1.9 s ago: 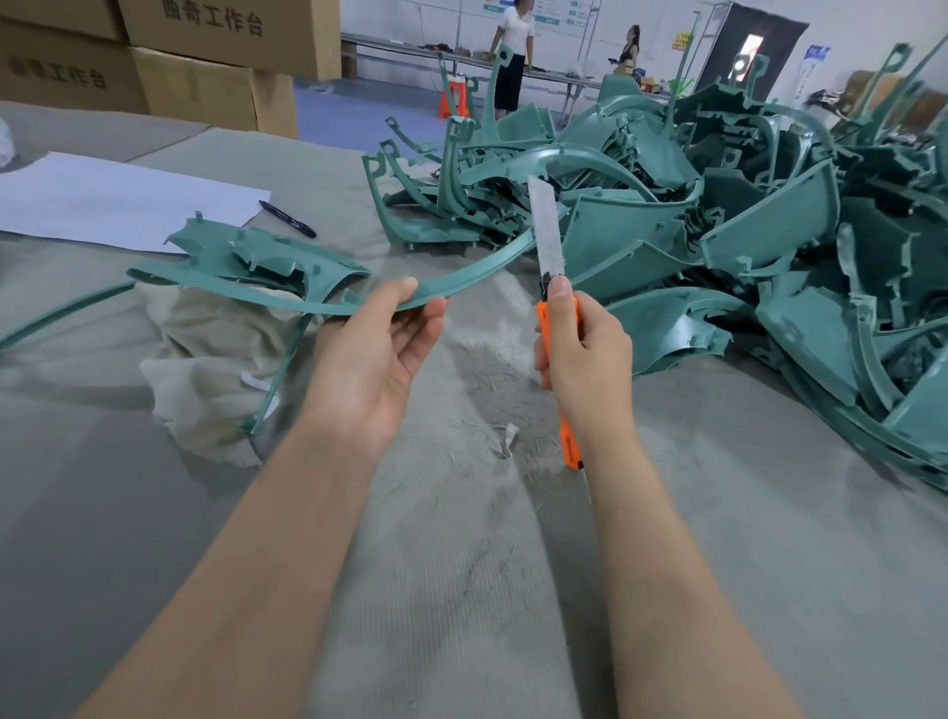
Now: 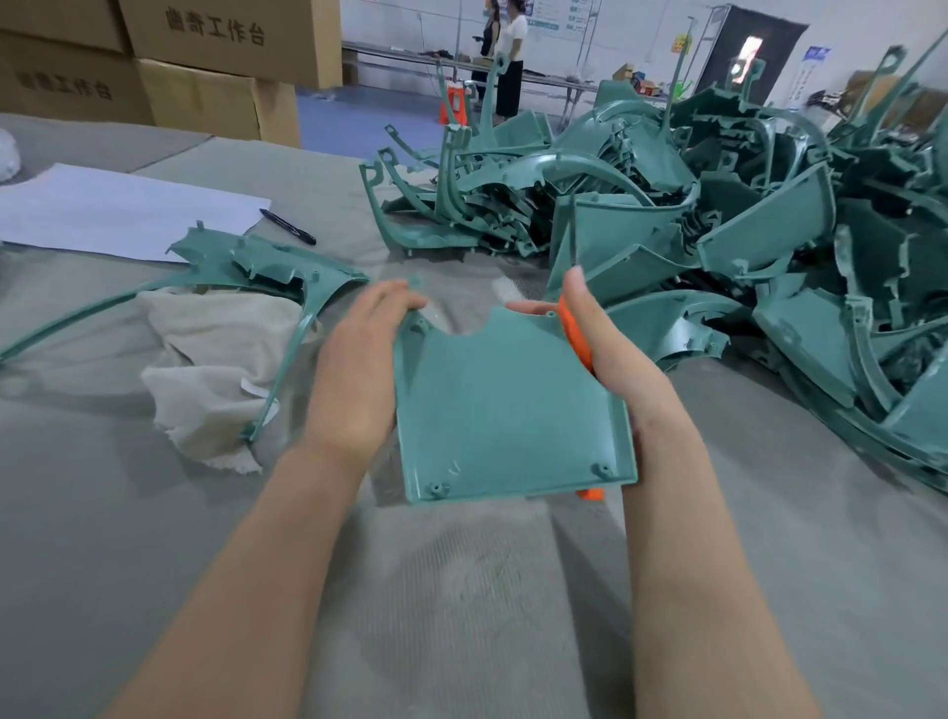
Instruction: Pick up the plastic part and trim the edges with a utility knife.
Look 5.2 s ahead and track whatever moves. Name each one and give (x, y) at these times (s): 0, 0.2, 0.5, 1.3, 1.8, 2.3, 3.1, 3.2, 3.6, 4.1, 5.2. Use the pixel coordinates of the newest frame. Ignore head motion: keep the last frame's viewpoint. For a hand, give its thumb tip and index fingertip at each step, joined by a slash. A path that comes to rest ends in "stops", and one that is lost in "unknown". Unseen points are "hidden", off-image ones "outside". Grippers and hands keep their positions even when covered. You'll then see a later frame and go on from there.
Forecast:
green plastic panel with long curved arm: (511, 408) (482, 398) (495, 327) (425, 238) (393, 263) (391, 264) (364, 241) (362, 242) (340, 222) (373, 240) (387, 253)
orange utility knife: (575, 334) (563, 323) (594, 312) (583, 315) (559, 321) (540, 333) (491, 336) (486, 337) (446, 368) (498, 332) (529, 331)
left hand: (411, 322)/(435, 294) (365, 295)/(375, 263) (443, 309)/(462, 317) (389, 241)/(394, 222) (368, 258)/(371, 245) (366, 259)/(372, 247) (341, 244)/(354, 234) (338, 244)/(360, 231) (318, 235)/(361, 224) (352, 246)/(373, 228) (363, 251)/(377, 227)
right hand: (541, 264)/(498, 328) (507, 339)/(504, 340) (540, 289)/(547, 297) (607, 257)/(558, 309) (548, 273)/(549, 335) (532, 284)/(539, 351) (465, 305)/(491, 362) (461, 306)/(487, 366) (409, 348)/(451, 398) (479, 295)/(499, 357) (512, 283)/(525, 350)

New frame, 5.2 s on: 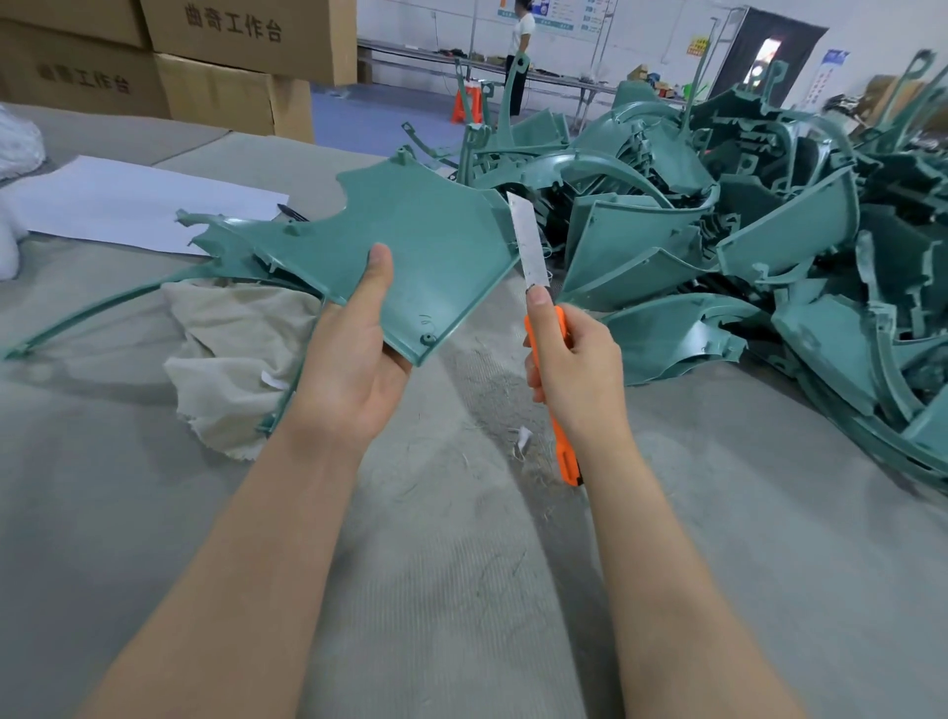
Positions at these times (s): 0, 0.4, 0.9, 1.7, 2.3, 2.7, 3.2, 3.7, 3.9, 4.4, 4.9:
green plastic panel with long curved arm: (410, 249) (375, 225) (388, 239) (399, 235) (452, 250) (474, 277) (364, 220) (357, 216) (365, 216) (266, 168) (489, 219)
orange utility knife: (548, 331) (476, 351) (532, 334) (521, 323) (632, 331) (580, 323) (513, 309) (452, 338) (456, 337) (537, 337) (509, 377)
left hand: (386, 247)/(401, 224) (353, 235)/(378, 221) (379, 248)/(396, 229) (382, 246)/(406, 233) (442, 260)/(452, 240) (445, 256)/(463, 255) (352, 240)/(373, 231) (340, 238)/(400, 247) (347, 237)/(398, 244) (286, 216)/(281, 203) (435, 241)/(480, 222)
right hand: (534, 282)/(543, 350) (440, 327)/(474, 380) (511, 295)/(527, 355) (452, 309)/(506, 324) (595, 313)/(614, 309) (538, 310)/(547, 323) (484, 301)/(491, 274) (424, 311)/(449, 353) (425, 318)/(458, 356) (502, 308)/(497, 329) (461, 387)/(458, 377)

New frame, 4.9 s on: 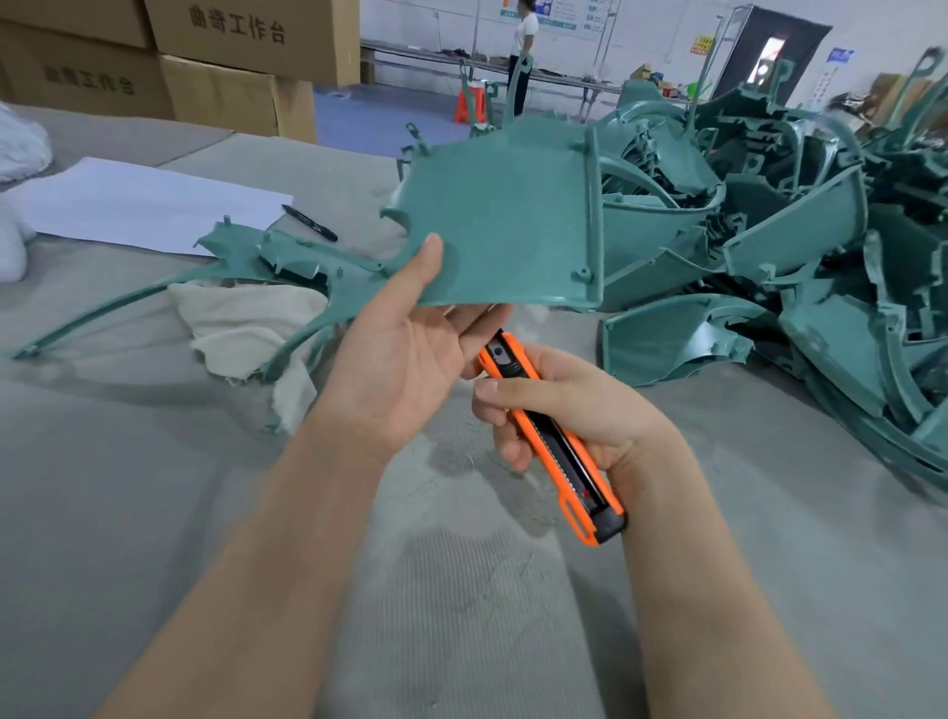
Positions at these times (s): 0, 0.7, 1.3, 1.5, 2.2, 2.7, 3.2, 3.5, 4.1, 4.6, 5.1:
green plastic panel with long curved arm: (496, 219) (386, 242) (461, 287) (456, 290) (444, 251) (405, 264) (403, 260) (385, 246) (388, 242) (383, 227) (390, 234)
orange utility knife: (515, 378) (585, 338) (592, 335) (585, 340) (588, 330) (556, 345) (528, 356) (478, 368) (528, 350) (495, 367) (527, 352)
left hand: (443, 242)/(487, 223) (357, 251)/(372, 241) (405, 280)/(419, 266) (396, 277)/(405, 267) (445, 260)/(434, 219) (395, 263)/(389, 245) (394, 258)/(388, 237) (376, 254)/(382, 245) (374, 248)/(375, 230) (370, 242)/(373, 221) (391, 247)/(394, 220)
right hand: (468, 389)/(464, 378) (550, 327)/(542, 329) (601, 280)/(571, 328) (586, 285)/(567, 335) (595, 275)/(560, 324) (555, 295)/(543, 345) (518, 306)/(519, 359) (461, 334)/(475, 384) (521, 300)/(528, 357) (478, 326)/(495, 380) (514, 309)/(517, 362)

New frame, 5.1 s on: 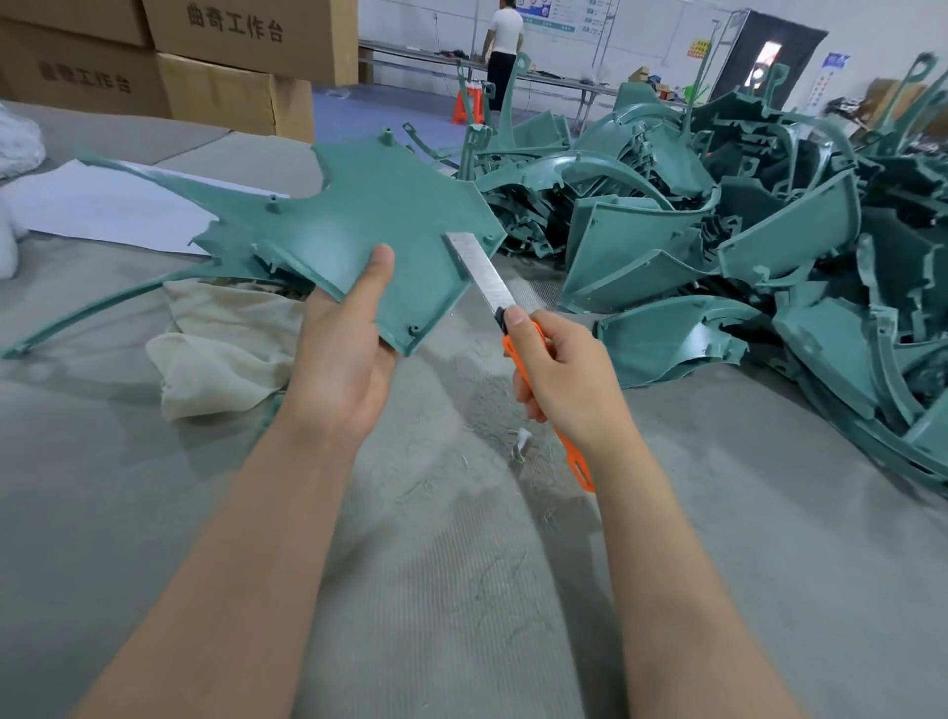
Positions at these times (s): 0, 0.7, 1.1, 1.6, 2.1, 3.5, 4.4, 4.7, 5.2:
green plastic panel with long curved arm: (385, 234) (367, 231) (403, 243) (454, 296) (422, 266) (399, 290) (384, 277) (382, 282) (381, 273)
orange utility knife: (521, 353) (474, 372) (549, 332) (592, 311) (556, 297) (500, 365) (499, 346) (489, 366) (496, 350)
left hand: (386, 247)/(389, 220) (345, 242)/(370, 221) (375, 252)/(387, 226) (384, 244)/(433, 248) (432, 259)/(455, 247) (393, 270)/(407, 271) (377, 263)/(380, 258) (379, 260)/(392, 255) (375, 260)/(384, 251)
right hand: (509, 309)/(512, 363) (457, 339)/(473, 390) (551, 281)/(521, 330) (539, 302)/(553, 309) (509, 281)/(539, 311) (474, 314)/(503, 383) (477, 302)/(499, 374) (467, 316)/(489, 394) (482, 299)/(501, 374)

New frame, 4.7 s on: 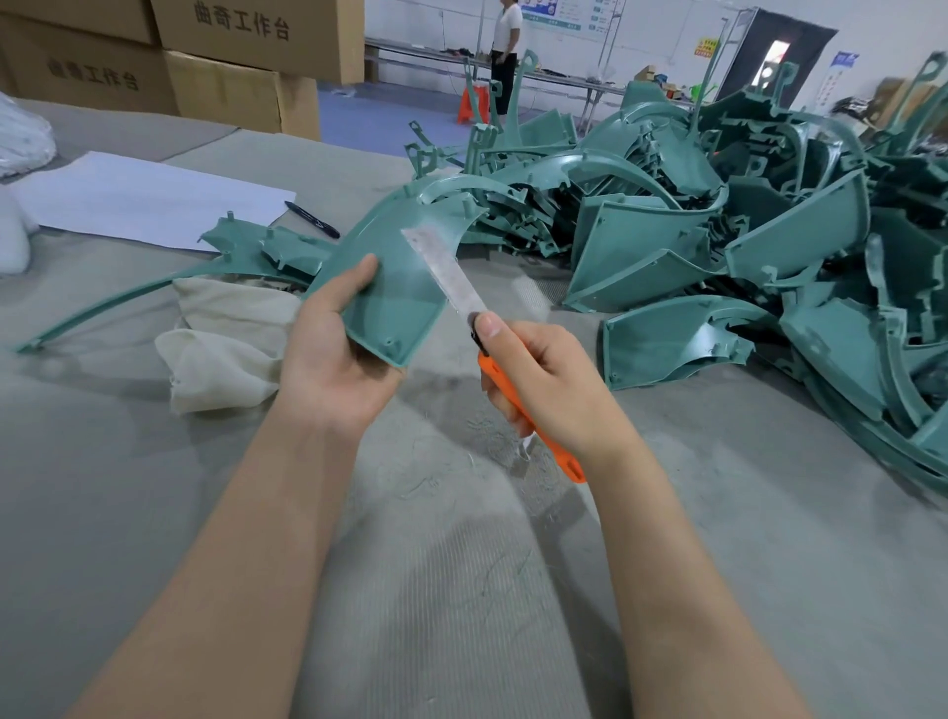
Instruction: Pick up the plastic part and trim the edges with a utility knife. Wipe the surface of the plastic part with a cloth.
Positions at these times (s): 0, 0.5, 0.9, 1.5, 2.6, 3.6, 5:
green plastic panel with long curved arm: (390, 279) (388, 270) (375, 267) (376, 270) (418, 263) (499, 240) hidden
orange utility knife: (496, 363) (503, 347) (472, 363) (488, 355) (548, 408) stops
left hand: (387, 257)/(400, 252) (383, 258)/(392, 248) (369, 262)/(371, 260) (372, 263)/(375, 261) (414, 254)/(402, 238) (461, 249)/(497, 229) unknown
right hand: (475, 313)/(496, 392) (490, 296)/(508, 371) (443, 332)/(478, 394) (466, 314)/(491, 382) (539, 292)/(518, 325) (668, 260)/(595, 220) unknown

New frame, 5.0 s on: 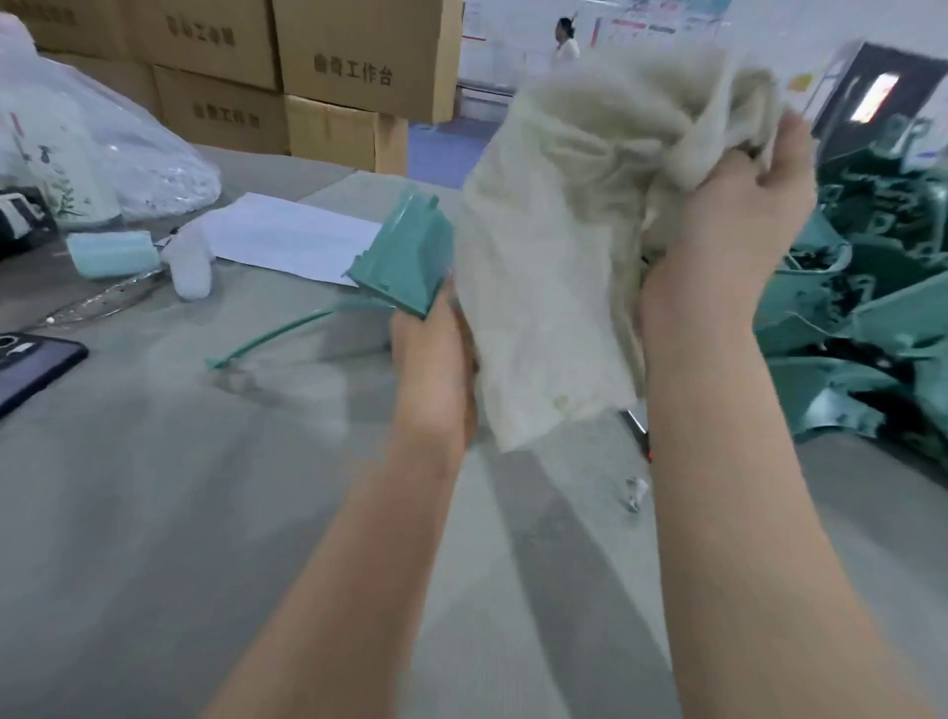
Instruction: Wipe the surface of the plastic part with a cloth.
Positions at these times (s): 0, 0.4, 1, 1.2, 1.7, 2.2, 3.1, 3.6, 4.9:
green plastic panel with long curved arm: hidden (613, 337) (600, 331) (602, 331) (627, 334) (693, 352) (637, 426) (601, 369) (603, 428)
off-white cloth: hidden (711, 382) (698, 394) (756, 412) (665, 409) (756, 390) (776, 387) (665, 365) (760, 374)

